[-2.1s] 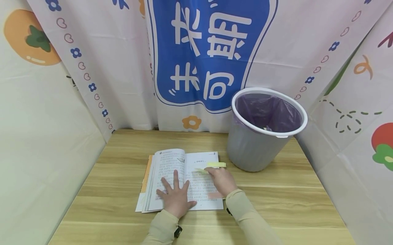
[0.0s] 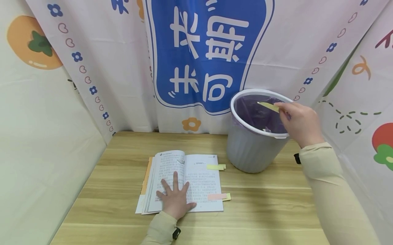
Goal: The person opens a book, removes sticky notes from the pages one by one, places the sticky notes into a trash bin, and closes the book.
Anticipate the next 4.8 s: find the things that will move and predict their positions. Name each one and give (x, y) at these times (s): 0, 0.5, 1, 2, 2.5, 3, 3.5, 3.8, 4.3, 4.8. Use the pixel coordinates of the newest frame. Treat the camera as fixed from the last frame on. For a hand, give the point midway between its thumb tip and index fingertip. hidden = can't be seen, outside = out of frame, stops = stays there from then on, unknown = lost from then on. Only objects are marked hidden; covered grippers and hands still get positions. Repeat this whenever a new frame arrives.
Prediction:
right hand: (273, 107) (269, 111) (264, 117) (261, 112) (243, 144) (234, 168) (226, 177) (222, 174) (215, 168) (212, 169)

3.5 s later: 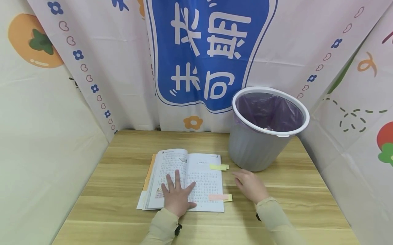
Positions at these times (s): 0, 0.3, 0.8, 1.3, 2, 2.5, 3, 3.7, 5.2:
narrow yellow sticky strip: (217, 167) (217, 167) (216, 167) (215, 167) (214, 166) (214, 166) (215, 162) (224, 150) (270, 107)
right hand: (227, 176) (224, 173) (216, 167) (214, 168) (214, 167) (214, 166) (215, 163) (225, 153) (271, 110)

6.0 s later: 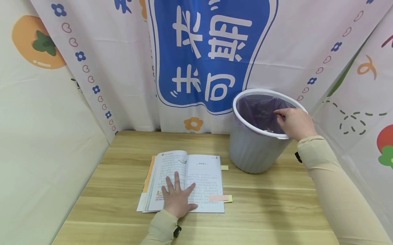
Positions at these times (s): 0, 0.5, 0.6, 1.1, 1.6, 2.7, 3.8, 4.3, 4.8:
right hand: (271, 114) (270, 108) (269, 108) (257, 131) (244, 155) (218, 196) (214, 198) stops

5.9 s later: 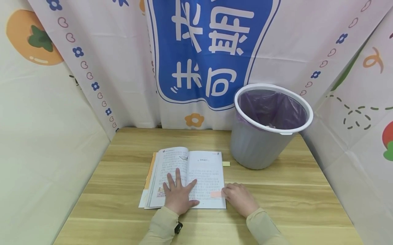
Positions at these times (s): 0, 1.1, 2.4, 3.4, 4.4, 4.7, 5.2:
narrow pink sticky strip: (218, 194) (218, 193) (222, 175) (276, 111) hidden hidden hidden
right hand: (219, 194) (219, 190) (225, 178) (281, 114) (278, 111) (282, 116) (257, 160)

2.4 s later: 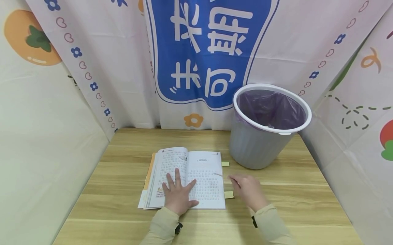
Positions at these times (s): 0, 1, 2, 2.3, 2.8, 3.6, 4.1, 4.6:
narrow pink sticky strip: (221, 176) (275, 111) hidden hidden hidden hidden hidden hidden
right hand: (225, 178) (280, 114) (277, 111) (281, 116) (256, 160) (219, 198) (221, 195) (216, 193)

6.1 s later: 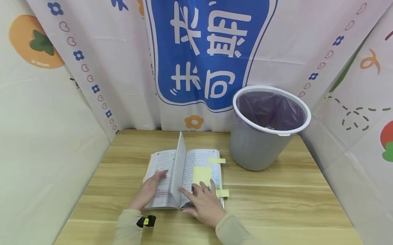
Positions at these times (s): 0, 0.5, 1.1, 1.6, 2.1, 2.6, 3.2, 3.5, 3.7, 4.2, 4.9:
square yellow sticky note: (202, 176) (202, 176) (202, 176) (202, 176) (202, 176) (200, 176) (201, 175) (201, 172) (201, 171) (203, 169) (211, 152)
left hand: (157, 170) (146, 170) (165, 180) (181, 187) (190, 190) stops
right hand: (176, 199) (169, 203) (173, 201) (188, 187) (195, 183) (197, 181) (196, 180) (198, 176) (199, 173) (202, 169) (211, 153)

